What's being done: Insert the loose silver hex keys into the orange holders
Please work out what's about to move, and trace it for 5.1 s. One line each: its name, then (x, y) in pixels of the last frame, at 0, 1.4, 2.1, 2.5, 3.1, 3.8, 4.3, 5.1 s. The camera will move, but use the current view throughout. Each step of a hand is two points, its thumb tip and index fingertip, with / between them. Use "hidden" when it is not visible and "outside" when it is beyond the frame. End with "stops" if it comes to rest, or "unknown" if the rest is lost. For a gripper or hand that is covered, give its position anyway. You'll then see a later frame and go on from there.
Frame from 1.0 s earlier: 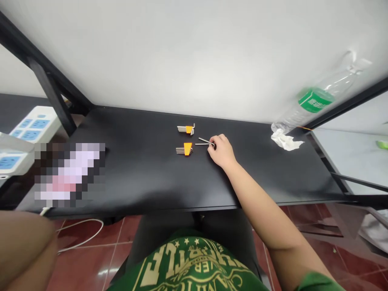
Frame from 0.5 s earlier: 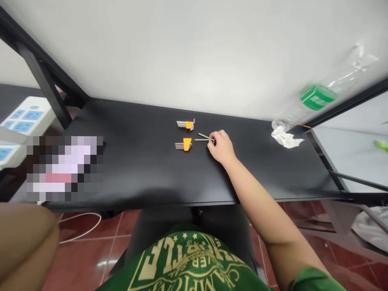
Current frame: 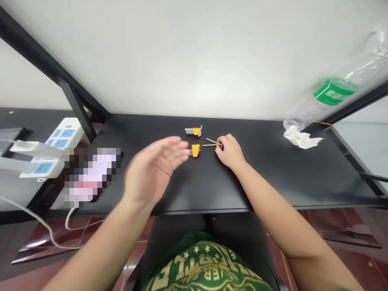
bunch of silver hex keys: (212, 143) (204, 147) (203, 147) (204, 142) (207, 147) (207, 145) (204, 143) (207, 147)
left hand: (169, 145)/(180, 142) (196, 156)/(197, 147) (200, 158)/(200, 146) (200, 160)/(203, 150) (197, 156)/(197, 147) (198, 157)/(198, 147) (200, 158)/(202, 148) (196, 156)/(196, 146)
right hand: (219, 145)/(217, 144) (213, 152)/(209, 150) (209, 150)/(205, 148) (204, 155)/(203, 158) (214, 155)/(215, 157) (214, 148)/(210, 145) (203, 157)/(204, 159) (211, 152)/(214, 149)

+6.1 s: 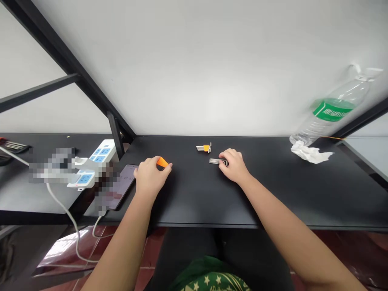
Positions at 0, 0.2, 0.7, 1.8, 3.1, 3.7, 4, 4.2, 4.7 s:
orange hex key holder: (162, 162) (157, 162) (210, 160) stops
left hand: (169, 163)/(163, 165) (167, 163)/(160, 166) (215, 166)/(216, 156) (209, 168)/(210, 159) (208, 166)/(209, 154) stops
right hand: (221, 161)/(219, 160) (223, 161)/(221, 160) (218, 165)/(214, 163) (222, 167)/(220, 166) (216, 162)/(215, 162) (217, 165)/(217, 168) (215, 164)/(216, 168) (214, 163)/(215, 167) (215, 164)/(212, 164)

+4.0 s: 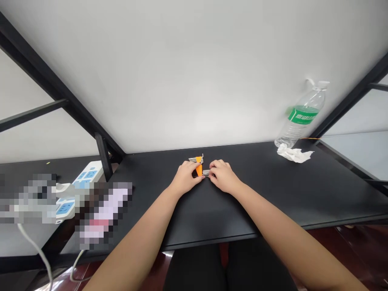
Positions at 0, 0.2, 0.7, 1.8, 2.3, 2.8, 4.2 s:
right hand: (210, 175)/(211, 179) (209, 174)/(210, 178) (209, 175)/(206, 175) (209, 175)/(210, 178) (213, 175)/(211, 172) (222, 169)/(220, 172) (216, 169)/(209, 167)

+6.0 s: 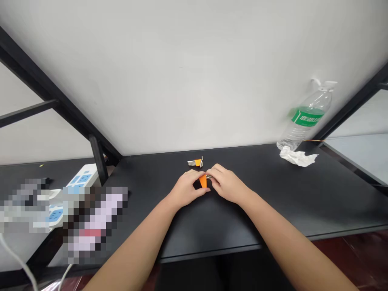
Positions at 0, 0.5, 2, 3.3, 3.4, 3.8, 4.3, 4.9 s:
orange hex key holder: (203, 181) (199, 175) (199, 174) (202, 175) stops
left hand: (209, 189)/(208, 176) (206, 182)/(202, 168) (205, 181)/(200, 162) (207, 183)/(203, 166) stops
right hand: (215, 180)/(208, 180) (218, 176)/(216, 178) (217, 175)/(210, 177) (220, 176)/(217, 180) (223, 177)/(221, 179) (223, 178)/(219, 180) (217, 176)/(211, 180) (217, 176)/(214, 175)

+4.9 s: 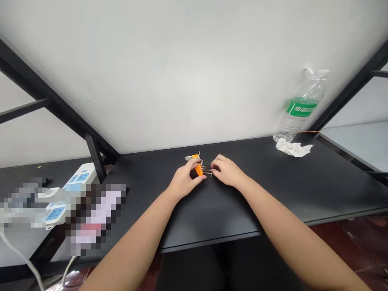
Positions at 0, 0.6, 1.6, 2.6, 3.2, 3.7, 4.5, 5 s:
right hand: (213, 170)/(211, 169) (218, 173)/(215, 174) (213, 172)/(207, 177) (214, 170)/(212, 173) (216, 173)/(214, 175) (214, 171)/(212, 175) (209, 162)/(204, 159) (206, 170)/(199, 170)

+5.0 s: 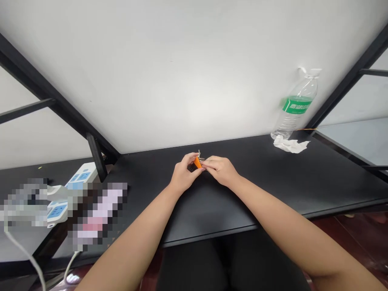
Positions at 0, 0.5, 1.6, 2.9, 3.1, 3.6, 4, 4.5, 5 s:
orange hex key holder: (198, 163) (193, 160) (193, 161) (205, 160) (207, 160) (224, 152) stops
left hand: (205, 168)/(199, 155) (200, 165)/(195, 152) (200, 167)/(195, 153) (202, 164)/(199, 154) (200, 162)/(200, 157) (194, 158)/(196, 157) (198, 162)/(200, 165) (194, 165)/(193, 167) (199, 164)/(200, 165)
right hand: (206, 166)/(199, 167) (208, 171)/(208, 172) (208, 165)/(209, 169) (197, 171)/(192, 166) (203, 162)/(205, 165) (218, 150)/(215, 145) (203, 164)/(200, 160) (208, 160)/(210, 163) (205, 165)/(205, 161)

